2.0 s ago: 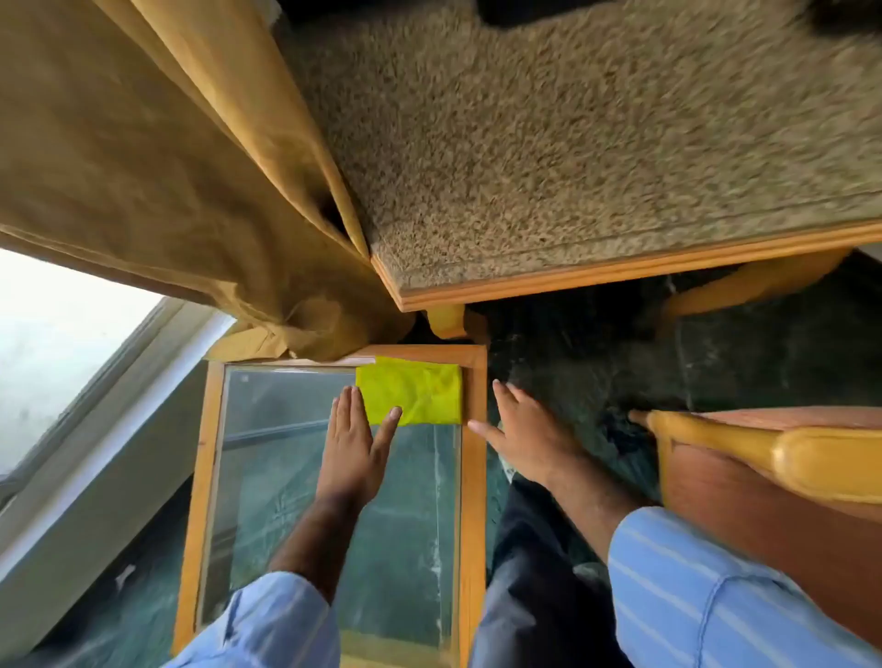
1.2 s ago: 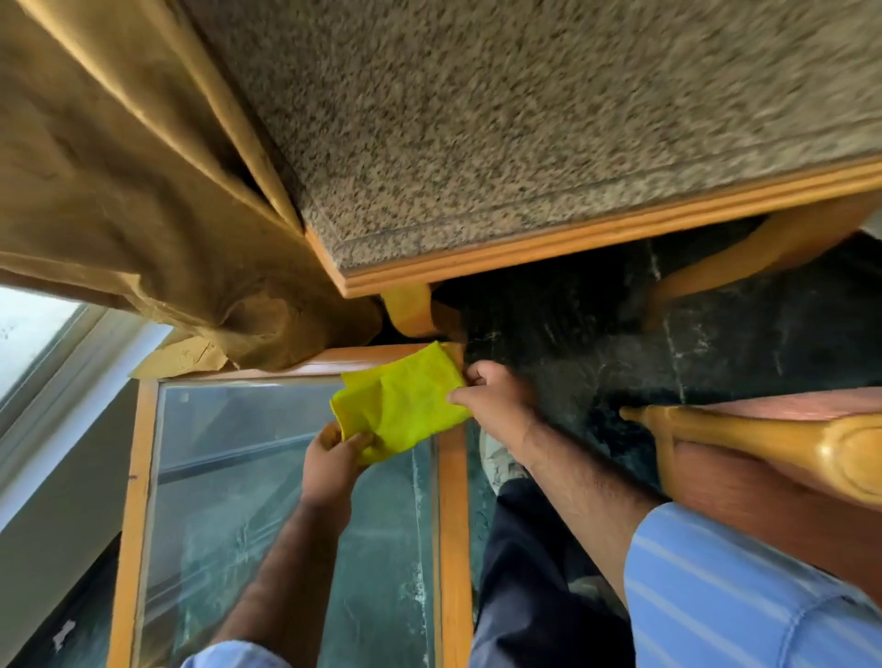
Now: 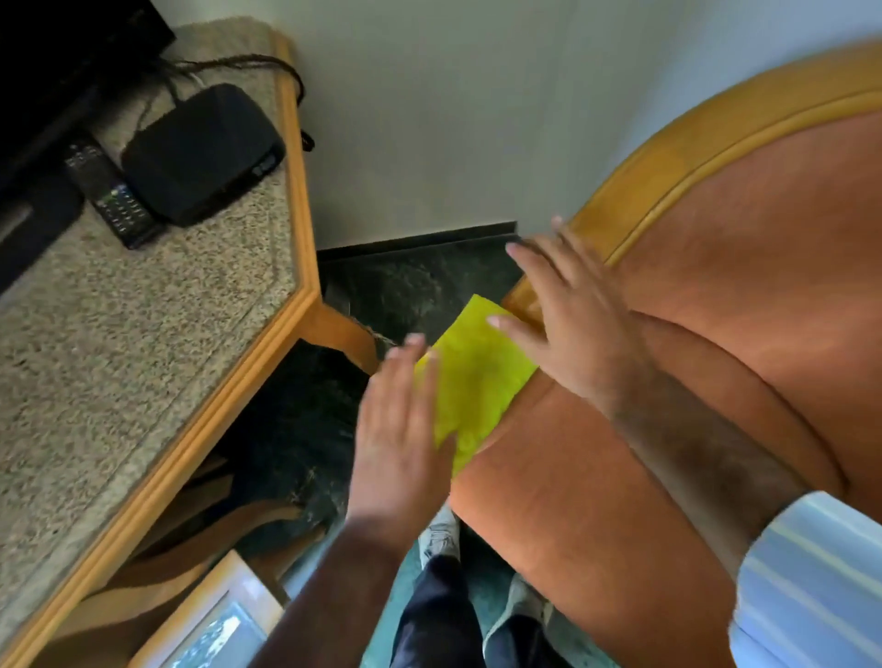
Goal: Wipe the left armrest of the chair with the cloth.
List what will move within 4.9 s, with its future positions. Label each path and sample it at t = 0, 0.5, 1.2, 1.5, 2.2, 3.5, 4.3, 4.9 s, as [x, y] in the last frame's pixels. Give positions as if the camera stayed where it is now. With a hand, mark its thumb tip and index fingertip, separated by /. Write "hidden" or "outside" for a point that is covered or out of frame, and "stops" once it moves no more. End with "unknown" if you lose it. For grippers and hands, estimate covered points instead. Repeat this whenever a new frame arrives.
folded yellow cloth: [469, 379] [431, 412] [467, 366] [422, 423] [402, 451] [462, 374] [471, 365] [498, 358]
left hand: [456, 427]/[424, 352] [480, 454]/[463, 392] [514, 408]/[492, 352] [461, 454]/[446, 409] [444, 485]/[427, 437] [505, 401]/[489, 359] [526, 424]/[501, 349] [485, 362]/[453, 342]
right hand: [497, 313]/[518, 254] [499, 258]/[517, 202] [495, 264]/[514, 205] [495, 265]/[515, 200] [495, 266]/[515, 199] [494, 266]/[512, 199] [495, 261]/[517, 203] [505, 355]/[522, 351]

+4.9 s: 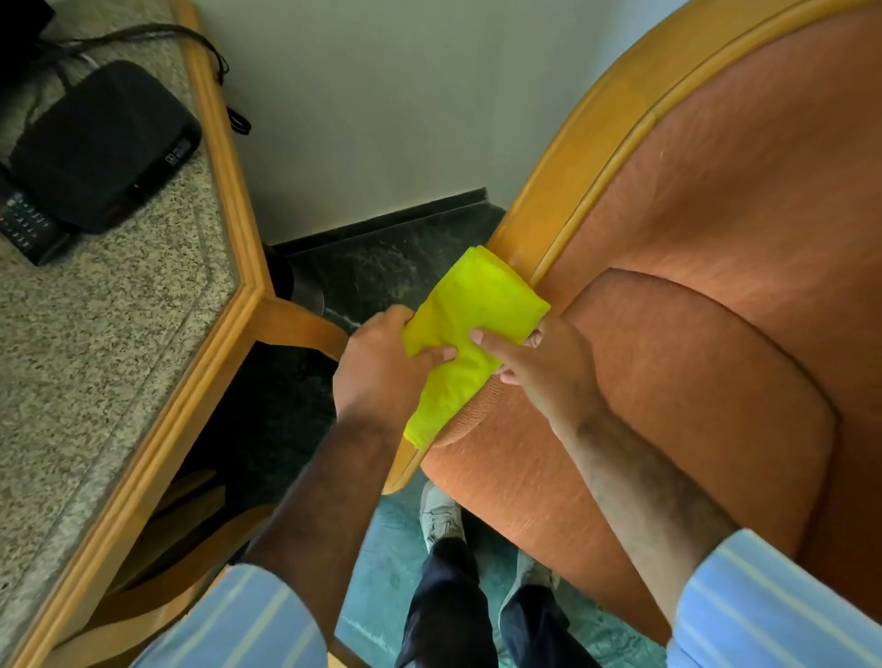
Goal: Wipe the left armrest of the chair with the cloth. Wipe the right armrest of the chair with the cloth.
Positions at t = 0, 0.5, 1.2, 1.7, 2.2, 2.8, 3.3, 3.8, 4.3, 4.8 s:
folded yellow cloth: [466, 337] [515, 397] outside outside outside outside outside outside outside outside
left hand: [453, 343]/[418, 326] [535, 417]/[500, 403] outside outside outside outside outside outside outside outside
right hand: [473, 333]/[492, 326] [533, 369]/[546, 339] outside outside outside outside outside outside outside outside

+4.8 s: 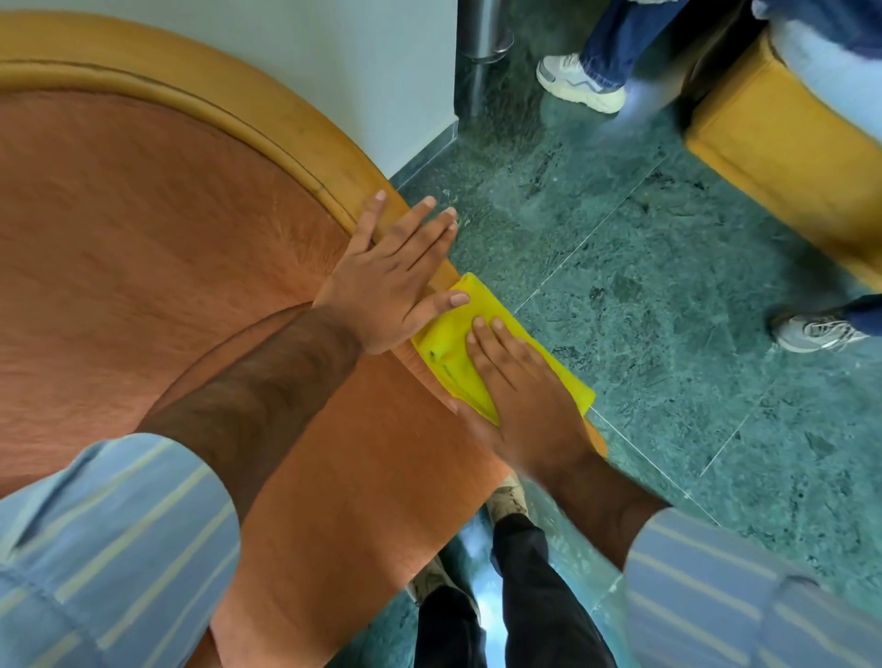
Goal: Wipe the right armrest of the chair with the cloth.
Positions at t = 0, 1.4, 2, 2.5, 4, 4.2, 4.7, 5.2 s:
folded yellow cloth: [496, 357] [531, 411] [530, 411] [501, 368] [508, 370] [558, 443] [488, 369] [499, 367]
left hand: [462, 292]/[451, 222] [465, 292]/[450, 222] [462, 291]/[449, 224] [461, 290]/[448, 221] [465, 293]/[450, 224] [463, 293]/[450, 222] [466, 293]/[446, 230] [442, 357]/[426, 357]
right hand: [462, 402]/[481, 342] [524, 461]/[528, 400] [521, 461]/[527, 402] [467, 406]/[482, 344] [478, 415]/[495, 356] [531, 477]/[530, 421] [466, 387]/[458, 347] [540, 374]/[563, 373]

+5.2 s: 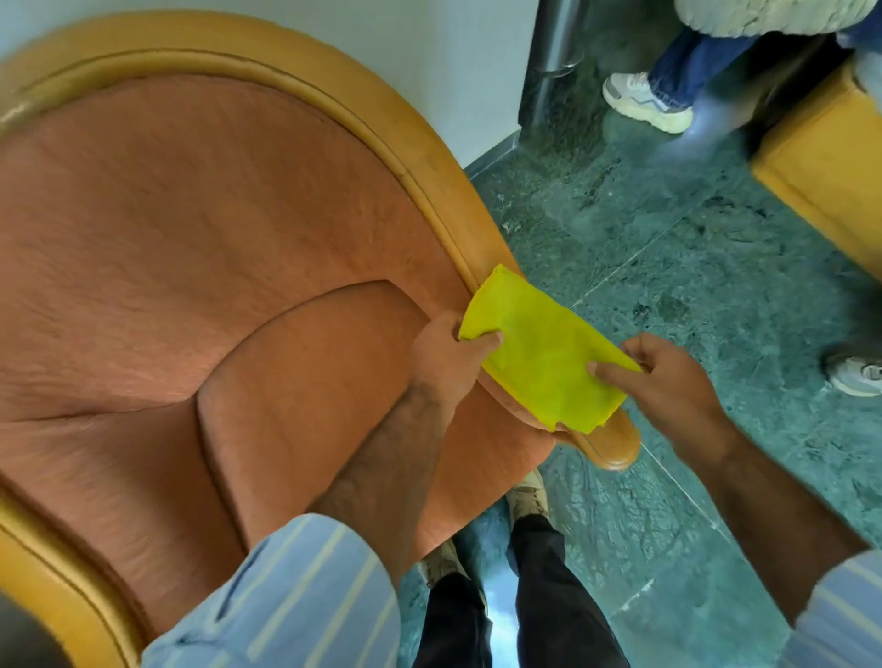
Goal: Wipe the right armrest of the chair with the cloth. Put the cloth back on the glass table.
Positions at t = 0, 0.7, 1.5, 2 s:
folded yellow cloth: [547, 350] [82, 518] outside outside
left hand: [495, 335]/[480, 335] [31, 601]/outside outside outside
right hand: [586, 359]/[608, 361] [129, 466]/[137, 431] outside outside

